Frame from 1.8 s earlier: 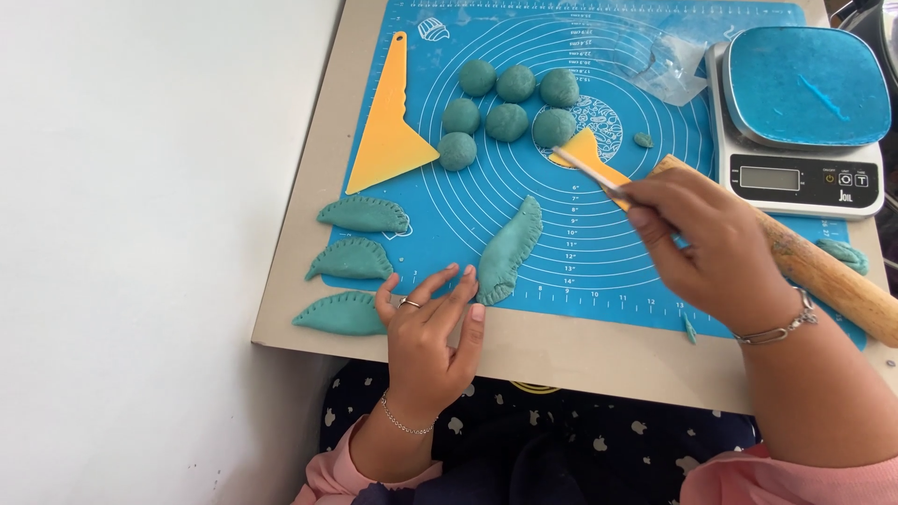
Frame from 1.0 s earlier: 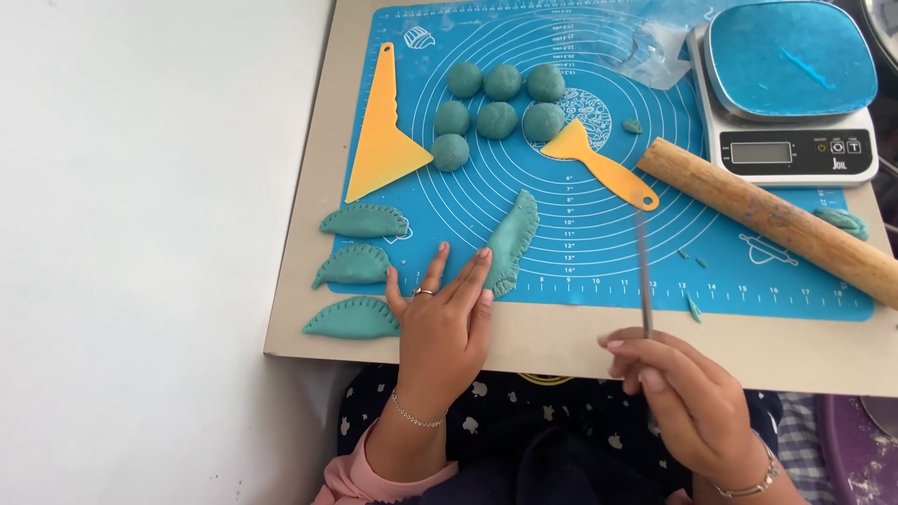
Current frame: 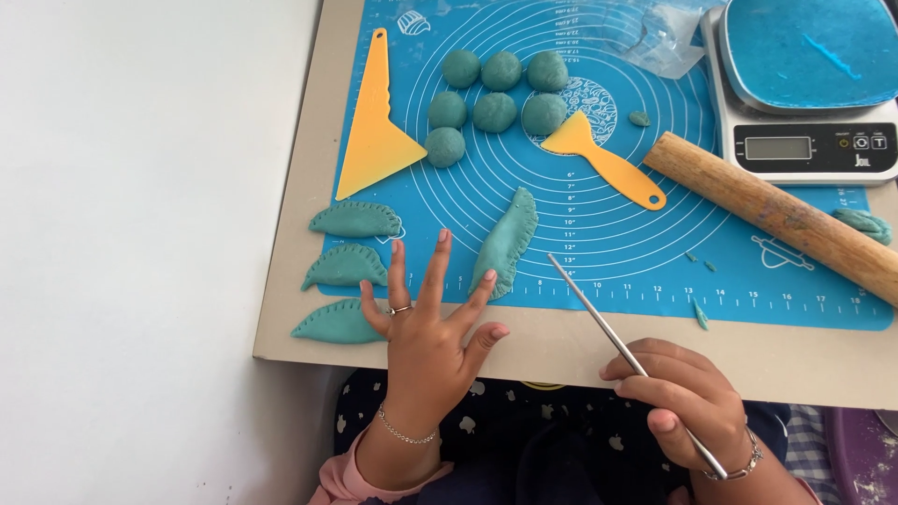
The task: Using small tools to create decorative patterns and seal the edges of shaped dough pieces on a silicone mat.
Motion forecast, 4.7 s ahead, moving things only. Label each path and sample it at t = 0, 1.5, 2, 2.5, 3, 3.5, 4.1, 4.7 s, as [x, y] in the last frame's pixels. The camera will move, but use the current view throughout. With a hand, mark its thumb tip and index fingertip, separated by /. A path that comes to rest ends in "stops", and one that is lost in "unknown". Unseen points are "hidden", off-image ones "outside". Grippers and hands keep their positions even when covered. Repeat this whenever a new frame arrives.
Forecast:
thin metal rod tool: [634, 363] [566, 404] [515, 387] [519, 390] [516, 387] [510, 386] [541, 402] [579, 336]
left hand: [507, 325]/[498, 279] [481, 337]/[464, 274] [460, 336]/[471, 293] [481, 345]/[478, 298] [469, 340]/[471, 295] [471, 338]/[475, 297] [467, 336]/[466, 299] [443, 307]/[435, 258]
right hand: [658, 420]/[621, 392] [573, 422]/[554, 397] [519, 408]/[509, 386] [526, 408]/[513, 387] [522, 404]/[512, 384] [512, 408]/[502, 384] [551, 426]/[537, 401] [621, 348]/[595, 337]

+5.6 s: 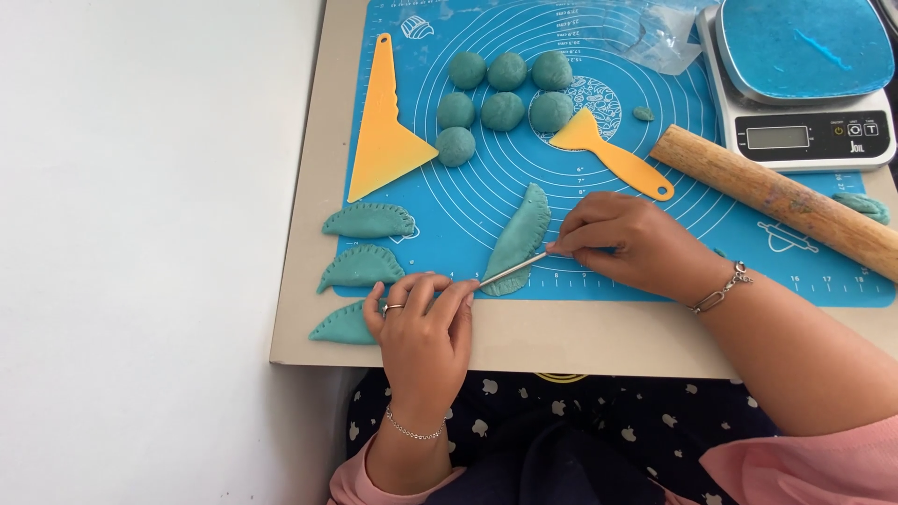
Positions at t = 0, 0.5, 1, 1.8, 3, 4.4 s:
thin metal rod tool: [550, 254] [551, 259] [556, 265] [552, 265] [544, 225] [555, 226]
left hand: [467, 297]/[474, 288] [454, 301]/[478, 291] [458, 304]/[481, 300] [448, 304]/[480, 300] [491, 303]/[509, 282] [502, 311]/[525, 285]
right hand: [571, 250]/[555, 252] [570, 251]/[547, 256] [569, 262]/[550, 265] [571, 270]/[548, 272] [559, 210]/[539, 217] [568, 212]/[546, 222]

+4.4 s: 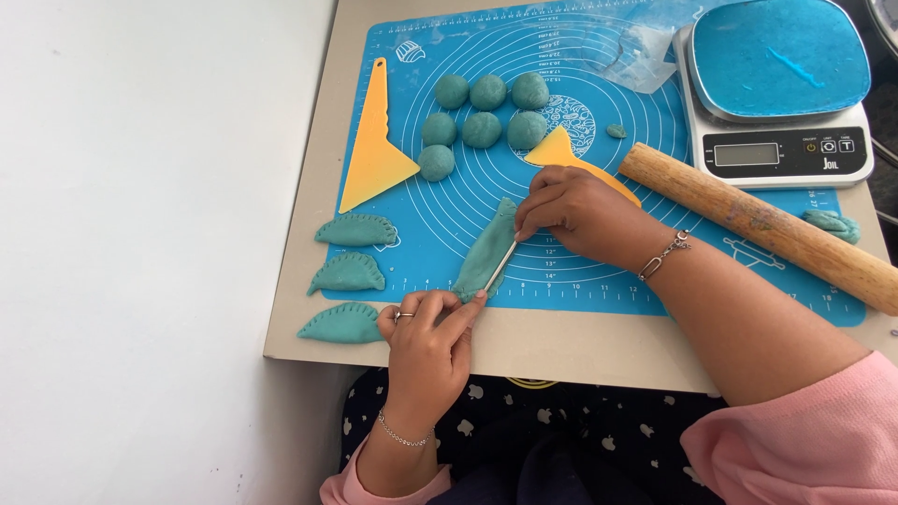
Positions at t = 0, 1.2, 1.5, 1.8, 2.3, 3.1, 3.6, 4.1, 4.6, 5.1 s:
right hand: [534, 227]/[511, 236] [531, 234]/[508, 238] [530, 236]/[509, 239] [531, 238]/[503, 242] [543, 232]/[503, 239] [528, 241]/[503, 248] [534, 249]/[512, 251] [534, 224]/[512, 219] [530, 220]/[505, 216] [552, 223]/[516, 221]

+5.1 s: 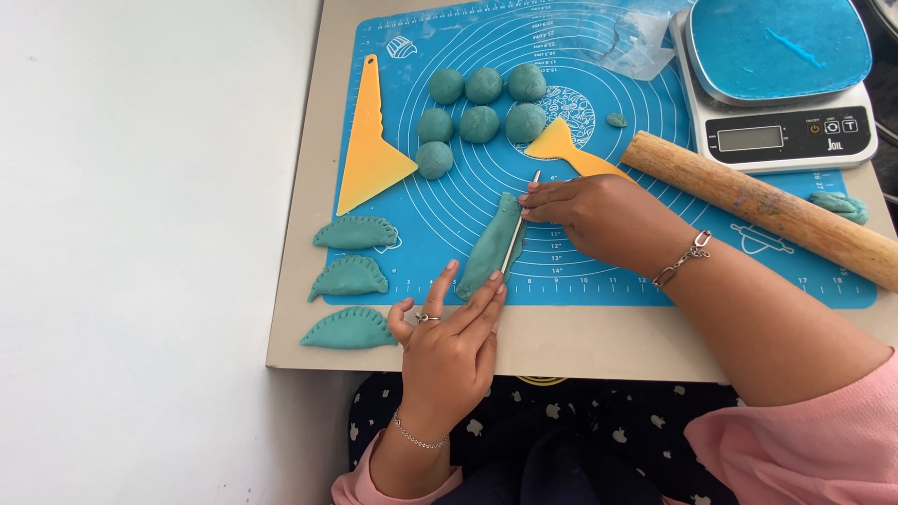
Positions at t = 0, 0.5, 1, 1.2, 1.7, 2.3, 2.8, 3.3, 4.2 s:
thin metal rod tool: [516, 234] [518, 235] [519, 252] [525, 242] [529, 225] [522, 232] [522, 227] [527, 225] [534, 241]
left hand: [488, 322]/[509, 289] [495, 327]/[517, 289] [496, 319]/[501, 287] [489, 317]/[502, 293] [538, 305]/[527, 264] [566, 312]/[554, 275] [548, 314]/[544, 271] [547, 314]/[550, 268] [513, 330]/[521, 309]
right hand: [558, 215]/[521, 215] [551, 217]/[522, 210] [553, 201]/[521, 199] [549, 203]/[518, 188] [522, 208]/[491, 193] [518, 199]/[499, 186] [551, 191]/[506, 181] [556, 192]/[508, 190] [562, 200]/[529, 208]

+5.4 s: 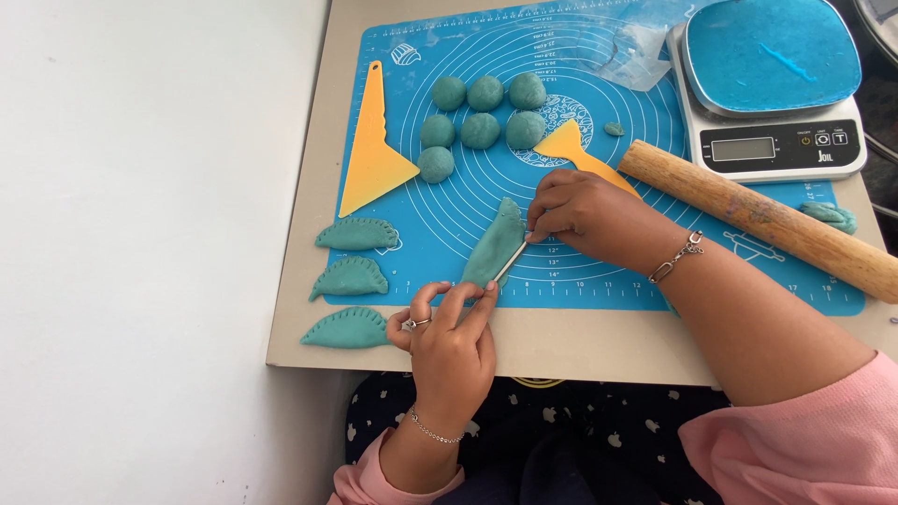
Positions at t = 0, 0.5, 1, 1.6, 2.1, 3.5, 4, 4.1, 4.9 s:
thin metal rod tool: [528, 240] [509, 224] [509, 231] [515, 234] [520, 234] [533, 234] [519, 240] stops
left hand: [476, 312]/[496, 290] [482, 312]/[494, 284] [484, 319]/[499, 286] [498, 320]/[511, 285] [501, 321]/[518, 286] [548, 329]/[556, 298] [562, 328]/[553, 288] stops
right hand: [542, 238]/[526, 239] [524, 214]/[501, 212] [555, 223]/[505, 218] [579, 229]/[514, 223] [566, 234]/[521, 224] [537, 222]/[504, 193] [520, 231]/[491, 200] [516, 235]/[488, 203] [519, 247]/[500, 200]

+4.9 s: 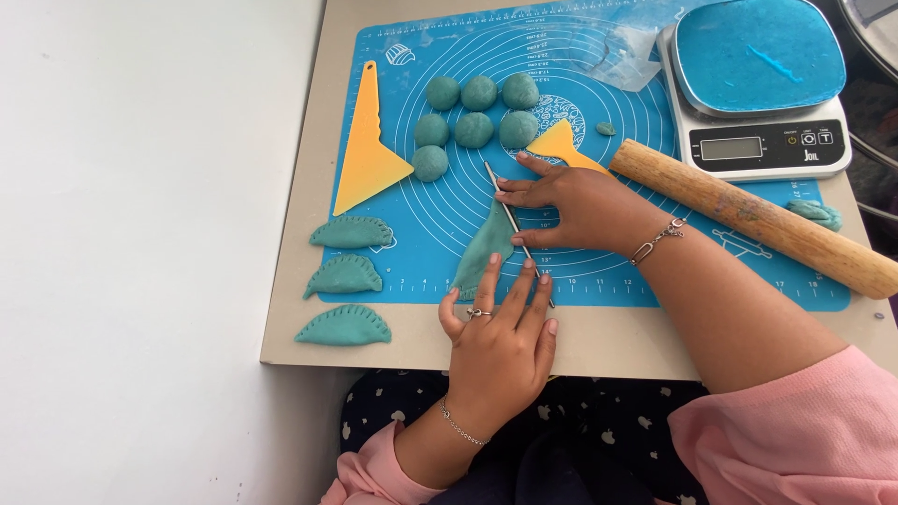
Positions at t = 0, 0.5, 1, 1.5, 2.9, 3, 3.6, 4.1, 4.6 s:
thin metal rod tool: [518, 231] [522, 231] [528, 232] [535, 225] [497, 244] [498, 243] [492, 238] [496, 236] [501, 238]
left hand: [556, 322]/[550, 280] [561, 322]/[559, 277] [566, 328]/[566, 278] [556, 327]/[560, 289] [492, 307]/[493, 296] [490, 307]/[489, 295] [455, 304]/[470, 292] [464, 308]/[480, 296] [464, 316]/[485, 299]
right hand: [513, 243]/[495, 197] [518, 240]/[495, 199] [528, 239]/[499, 200] [540, 218]/[522, 194] [491, 234]/[508, 183] [500, 228]/[511, 186] [513, 220]/[497, 212] [511, 227]/[496, 208] [520, 226]/[506, 214]

